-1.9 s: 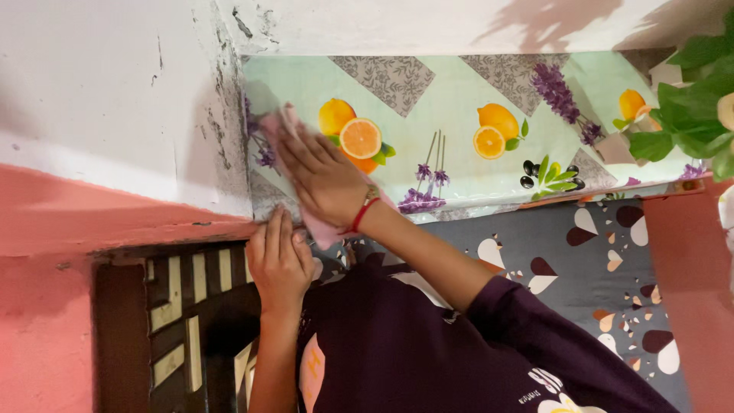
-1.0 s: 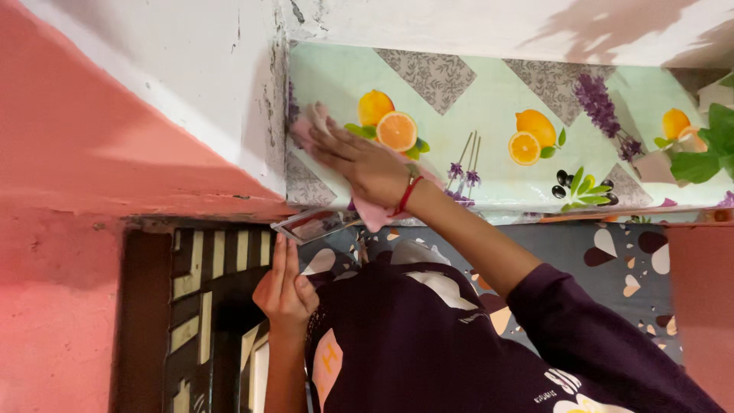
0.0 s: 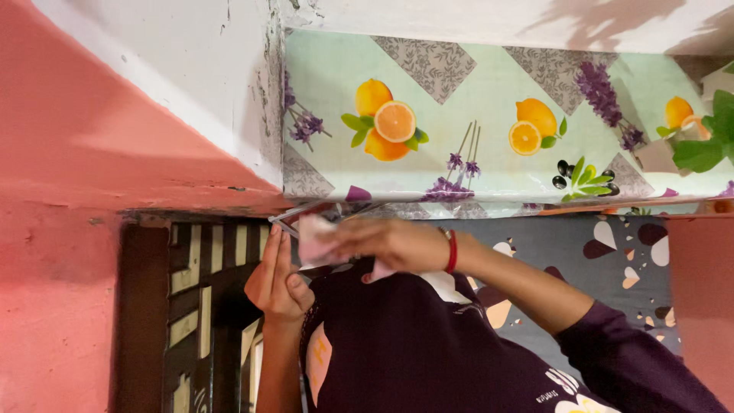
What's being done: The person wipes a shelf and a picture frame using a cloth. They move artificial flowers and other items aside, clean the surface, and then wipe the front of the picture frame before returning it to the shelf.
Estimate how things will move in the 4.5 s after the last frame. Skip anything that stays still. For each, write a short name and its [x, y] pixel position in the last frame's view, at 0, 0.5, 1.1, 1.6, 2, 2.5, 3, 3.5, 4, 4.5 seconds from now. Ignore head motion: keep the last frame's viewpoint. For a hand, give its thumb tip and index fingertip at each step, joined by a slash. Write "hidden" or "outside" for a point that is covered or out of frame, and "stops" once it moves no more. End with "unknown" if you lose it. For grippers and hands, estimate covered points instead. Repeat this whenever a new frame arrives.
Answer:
pink cloth: [319, 241] [326, 296] [330, 118] [524, 143] [376, 121] [543, 143] [486, 122] [537, 146] stops
artificial yellow flowers in white pot: [700, 143] [700, 143] [700, 143] [700, 143] [700, 143] [700, 143] [700, 143] [700, 143] outside outside
left hand: [290, 269]/[282, 232] [296, 277]/[288, 235] [342, 205]/[303, 174] [326, 199]/[303, 167] [378, 138]/[362, 96] [376, 143]/[367, 99] [377, 144]/[369, 102] [376, 142]/[367, 102] [375, 140]/[365, 99] [378, 136]/[370, 99]
right hand: [371, 253]/[330, 261] [378, 301]/[336, 312] [329, 178]/[323, 140] [518, 149]/[532, 116] [367, 179]/[364, 135] [531, 150]/[548, 113] [476, 153]/[483, 109] [630, 146]/[700, 154] [629, 137]/[683, 130] [374, 85]/[381, 56]

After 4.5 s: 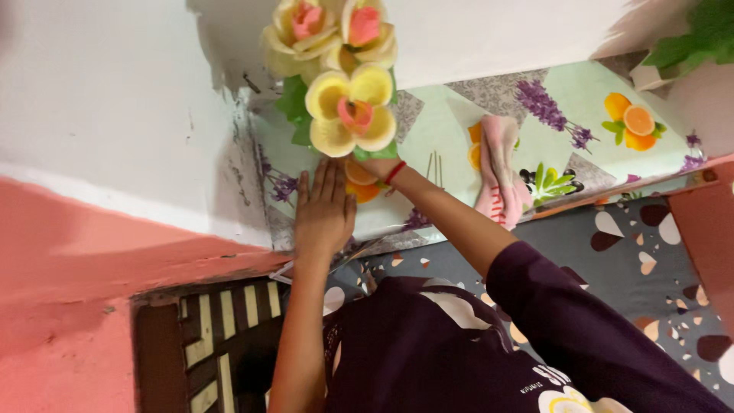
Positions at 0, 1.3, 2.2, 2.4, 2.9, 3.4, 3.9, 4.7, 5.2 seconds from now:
pink cloth: [501, 172] [369, 163] [512, 161] [361, 160] [515, 156] [393, 176] [503, 136] [512, 134] [478, 123]
artificial yellow flowers in white pot: [338, 83] [234, 108] stops
left hand: [351, 196]/[337, 165] [346, 199]/[336, 165] [347, 200]/[334, 165] [346, 200]/[335, 165] [344, 203]/[332, 168] [346, 199]/[337, 164] [346, 197]/[335, 162] [387, 167]/[367, 126] [416, 142]/[404, 107]
right hand: [341, 147]/[343, 120] [381, 220]/[372, 170] [520, 166]/[519, 120] [372, 202]/[357, 168] [518, 157]/[510, 123] [391, 174]/[376, 150] [513, 131]/[502, 94] [522, 117]/[514, 77] [479, 123]/[467, 93]

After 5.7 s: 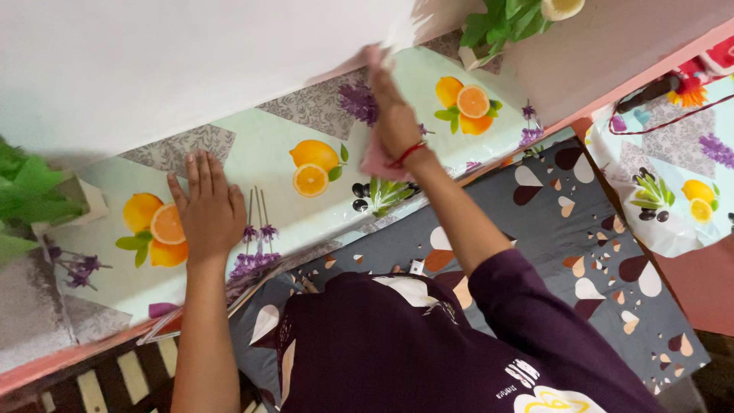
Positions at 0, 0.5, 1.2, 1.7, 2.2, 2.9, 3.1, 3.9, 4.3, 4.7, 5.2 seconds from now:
pink cloth: [378, 126] [364, 144] [304, 191] [394, 148] [305, 196] [293, 179] [344, 165] [415, 167] [416, 166] [415, 152] [418, 147]
artificial yellow flowers in white pot: [510, 25] [510, 25] [510, 25] [510, 25] [510, 25] [510, 25] [510, 25] [510, 25] [499, 5] [290, 66] [244, 88]
left hand: [235, 188]/[209, 154] [235, 186]/[210, 153] [237, 188]/[213, 153] [236, 189]/[204, 158] [241, 215]/[210, 183] [245, 206]/[223, 182] [246, 208]/[225, 182] [477, 76]/[459, 16] [484, 62]/[465, 21] [318, 131]/[299, 101] [281, 164]/[238, 134]
right hand: [392, 110]/[376, 67] [369, 138]/[347, 117] [308, 192]/[289, 166] [410, 148]/[389, 106] [315, 206]/[294, 177] [318, 213]/[294, 186] [356, 185]/[334, 154] [425, 144]/[418, 118] [424, 145]/[418, 120] [424, 143]/[413, 108] [413, 140]/[412, 110]

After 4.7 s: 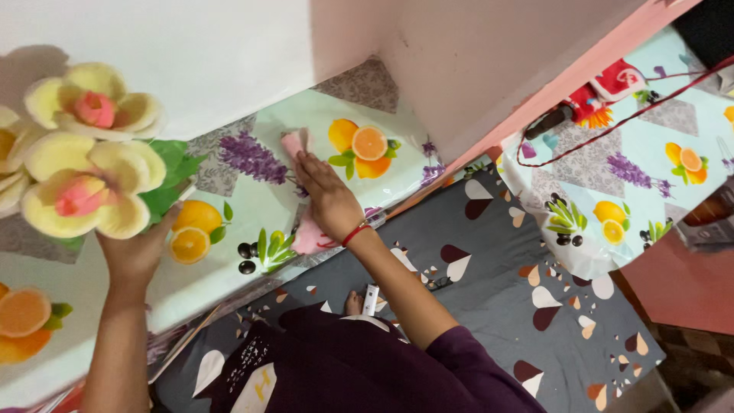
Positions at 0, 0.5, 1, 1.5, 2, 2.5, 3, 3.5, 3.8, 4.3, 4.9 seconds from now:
pink cloth: [307, 206] [309, 201] [310, 200] [333, 183] [316, 198] [243, 229] [365, 175] [256, 193] [326, 151] [272, 184] [316, 140]
artificial yellow flowers in white pot: [97, 161] [52, 188] stops
left hand: [180, 206]/[151, 178] [150, 242]/[89, 219] [250, 238]/[240, 233] [236, 245]/[238, 227] [239, 238]/[236, 226] [237, 238]/[235, 228] [232, 225]/[222, 207] [224, 225]/[228, 219] [225, 216]/[223, 201] [224, 213]/[218, 182] [219, 207]/[217, 190]
right hand: [318, 194]/[297, 162] [304, 194]/[296, 164] [321, 196]/[299, 163] [344, 175]/[320, 143] [335, 193]/[306, 160] [264, 246]/[241, 218] [374, 173]/[357, 135] [269, 181]/[235, 157] [330, 141]/[310, 111] [252, 165]/[247, 131] [305, 106]/[336, 77]

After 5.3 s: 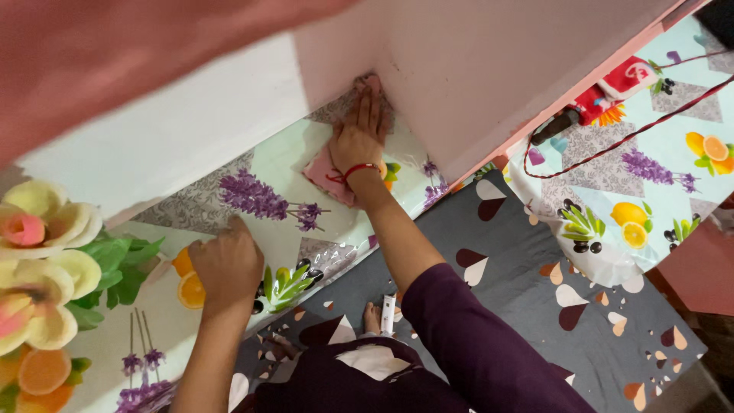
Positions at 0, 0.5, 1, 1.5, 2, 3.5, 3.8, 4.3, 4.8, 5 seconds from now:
pink cloth: [335, 158] [358, 145] [381, 203] [405, 231] [394, 275] [243, 260] [313, 220] [259, 245] [378, 200] [297, 214]
left hand: [239, 240]/[237, 232] [330, 146]/[325, 130] [334, 149]/[330, 135] [331, 155]/[322, 125] [306, 289]/[309, 265] [249, 303]/[218, 272] [259, 302]/[225, 272] stops
right hand: [337, 121]/[362, 91] [346, 119]/[370, 90] [393, 171]/[418, 147] [427, 225]/[434, 206] [434, 274]/[423, 263] [256, 305]/[238, 272] [317, 237]/[310, 204] [275, 263]/[234, 246] [367, 184]/[365, 151] [305, 251]/[279, 204]

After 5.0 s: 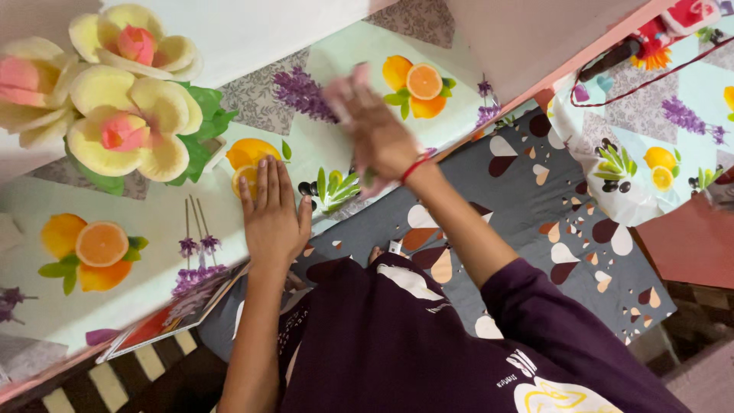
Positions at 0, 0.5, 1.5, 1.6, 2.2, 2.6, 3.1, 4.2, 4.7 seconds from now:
pink cloth: [353, 112] [325, 112] [420, 30] [409, 50] [479, 116] [446, 213] [439, 221] [494, 265] [430, 214]
artificial yellow flowers in white pot: [124, 103] [124, 103] [124, 103] [124, 103] [124, 103] [124, 103] [132, 100] outside outside
left hand: [306, 196]/[278, 161] [306, 196]/[278, 162] [382, 73]/[379, 36] [383, 66]/[372, 44] [389, 65]/[377, 50] [346, 167]/[344, 154] [229, 165]/[207, 132] [442, 34]/outside [342, 255]/[355, 235]
right hand: [354, 153]/[338, 98] [308, 97]/[305, 61] [400, 26]/outside [403, 26]/outside [471, 124]/[492, 103] [452, 202]/[454, 182] [441, 216]/[447, 193] [500, 259]/[508, 241] [428, 226]/[429, 202]

